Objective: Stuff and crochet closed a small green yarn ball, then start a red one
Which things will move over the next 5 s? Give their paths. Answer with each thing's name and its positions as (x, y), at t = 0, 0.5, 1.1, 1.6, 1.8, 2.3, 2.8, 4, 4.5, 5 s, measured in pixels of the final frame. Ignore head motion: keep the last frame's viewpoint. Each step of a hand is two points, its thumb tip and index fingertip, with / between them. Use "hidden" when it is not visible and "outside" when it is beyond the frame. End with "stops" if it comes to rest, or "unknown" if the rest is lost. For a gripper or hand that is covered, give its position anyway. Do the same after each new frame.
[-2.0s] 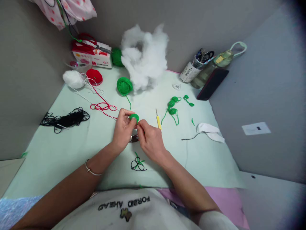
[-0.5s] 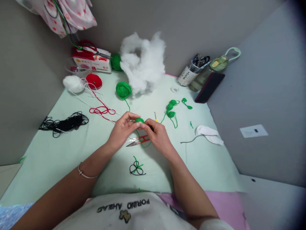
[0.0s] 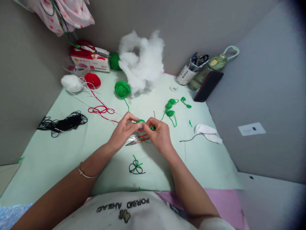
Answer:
small green crocheted ball: (141, 122) (137, 123) (136, 122) (140, 121) (135, 121) (138, 119) (139, 124) (134, 118) (135, 119) (135, 121)
yellow-handled crochet hook: (154, 115) (154, 115) (154, 115) (154, 115) (154, 115) (154, 115) (154, 115) (152, 138) (153, 136) (137, 129)
left hand: (143, 124)/(137, 122) (140, 124)/(134, 124) (142, 123)/(134, 123) (141, 123)/(134, 121) (139, 123)/(131, 121) (138, 122)/(135, 114) (137, 126)/(142, 121) (137, 120)/(136, 115) (138, 121)/(137, 115) (138, 122)/(139, 120)
right hand: (142, 124)/(148, 131) (139, 130)/(143, 133) (140, 126)/(142, 132) (142, 124)/(146, 130) (139, 129)/(137, 134) (141, 125)/(138, 126) (139, 125)/(136, 121) (142, 126)/(133, 130) (142, 124)/(137, 130) (136, 135)/(132, 137)

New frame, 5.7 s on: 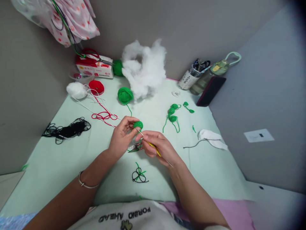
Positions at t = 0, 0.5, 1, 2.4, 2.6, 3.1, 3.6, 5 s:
small green crocheted ball: (138, 125) (139, 127) (139, 127) (134, 122) (136, 123) (139, 129) (140, 131) (145, 135)
yellow-handled crochet hook: (154, 148) (156, 146) (140, 135) (152, 159) (158, 125) hidden hidden (159, 150)
left hand: (141, 128)/(138, 122) (140, 129)/(140, 125) (138, 129)/(141, 123) (136, 125)/(134, 118) (140, 127)/(135, 120) (144, 131)/(141, 128) (145, 132)/(141, 130) (150, 140)/(148, 138)
right hand: (143, 136)/(136, 141) (145, 133)/(140, 139) (139, 138)/(135, 142) (140, 148)/(131, 154) (151, 129)/(150, 128) (145, 132)/(144, 138) (143, 134)/(143, 141) (153, 129)/(151, 134)

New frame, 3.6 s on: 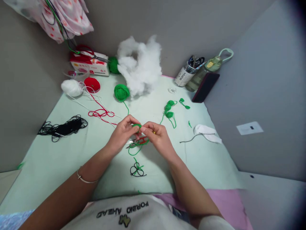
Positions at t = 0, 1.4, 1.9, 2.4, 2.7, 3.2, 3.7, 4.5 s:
small green crocheted ball: (137, 127) (142, 130) (111, 113) (93, 111) (110, 115) (121, 123) (126, 127) (131, 123)
yellow-handled crochet hook: hidden (155, 143) (170, 140) (194, 129) hidden hidden hidden (156, 122)
left hand: (142, 127)/(138, 125) (147, 134)/(145, 132) (113, 108)/(114, 110) (97, 107)/(90, 110) (112, 109)/(111, 111) (124, 117)/(124, 120) (129, 121)/(128, 126) (138, 126)/(134, 123)
right hand: (140, 129)/(140, 136) (149, 124)/(148, 129) (174, 121)/(165, 124) (209, 108)/(202, 114) (175, 113)/(177, 109) (172, 111)/(173, 110) (172, 107)/(173, 108) (142, 123)/(142, 110)

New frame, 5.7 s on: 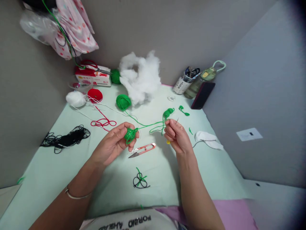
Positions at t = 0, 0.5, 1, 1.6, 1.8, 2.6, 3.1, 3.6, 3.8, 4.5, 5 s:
small green crocheted ball: (130, 135) (130, 135) (133, 133) (142, 139) (144, 141) (140, 140) (143, 137) (146, 134) (149, 136) (159, 141) (158, 139)
yellow-handled crochet hook: (169, 139) (178, 136) (177, 129) (171, 130) (168, 131) (162, 135) (154, 146) (168, 134) (169, 134) stops
left hand: (128, 128)/(133, 130) (128, 128)/(133, 131) (131, 127)/(135, 129) (142, 134)/(143, 137) (146, 138)/(145, 138) (141, 135)/(142, 138) (147, 137)/(143, 139) (140, 132)/(142, 130) (149, 140)/(147, 133) (144, 130)/(147, 132) (120, 118)/(113, 143)
right hand: (170, 120)/(167, 124) (183, 117)/(181, 120) (190, 114)/(175, 119) (189, 116)/(169, 124) (186, 117)/(166, 125) (155, 135)/(149, 132) (141, 145)/(140, 136) (158, 132)/(156, 129) (158, 131)/(156, 130) (160, 134)/(157, 131) (160, 131)/(158, 131)

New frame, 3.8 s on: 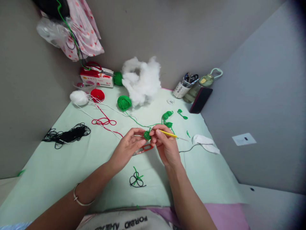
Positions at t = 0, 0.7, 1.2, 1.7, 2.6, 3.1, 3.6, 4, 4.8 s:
small green crocheted ball: (147, 135) (156, 139) (155, 138) (154, 136) (151, 136) (148, 139) (147, 139) (144, 140) (142, 138)
yellow-handled crochet hook: (166, 134) (167, 134) (168, 134) (169, 133) (168, 139) (171, 143) (175, 138) (174, 132) (173, 142)
left hand: (147, 139)/(145, 133) (142, 129)/(145, 132) (121, 116)/(113, 139) (144, 135)/(144, 142) (154, 140)/(145, 121) (152, 143)/(144, 116) (152, 144)/(147, 124) (149, 144)/(149, 126) (147, 141)/(143, 125)
right hand: (155, 131)/(154, 129) (157, 133)/(155, 131) (158, 130)/(156, 130) (158, 129)/(156, 129) (157, 132)/(153, 130) (155, 136)/(154, 132) (162, 132)/(158, 131) (168, 131)/(160, 134) (157, 138)/(151, 138)

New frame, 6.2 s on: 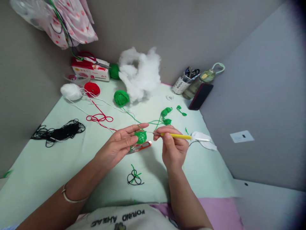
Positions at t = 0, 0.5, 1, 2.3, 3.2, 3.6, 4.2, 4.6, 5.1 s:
small green crocheted ball: (141, 137) (143, 139) (142, 142) (139, 142) (142, 143) (141, 141) (139, 140) (143, 144) (142, 144)
yellow-handled crochet hook: (177, 135) (170, 136) (173, 129) (174, 131) (171, 130) (170, 139) (174, 141) (170, 129) (171, 129)
left hand: (141, 136)/(148, 125) (147, 143)/(148, 127) (147, 147)/(148, 131) (137, 133)/(149, 129) (147, 147)/(146, 130) (147, 145)/(145, 130) (140, 139)/(146, 125) (141, 144)/(148, 129) (141, 143)/(149, 130)
right hand: (165, 133)/(159, 132) (156, 134)/(151, 133) (164, 131)/(156, 136) (168, 131)/(161, 133) (163, 131)/(155, 134) (156, 140)/(148, 139) (158, 138)/(152, 136) (163, 130)/(157, 134) (165, 129)/(158, 133)

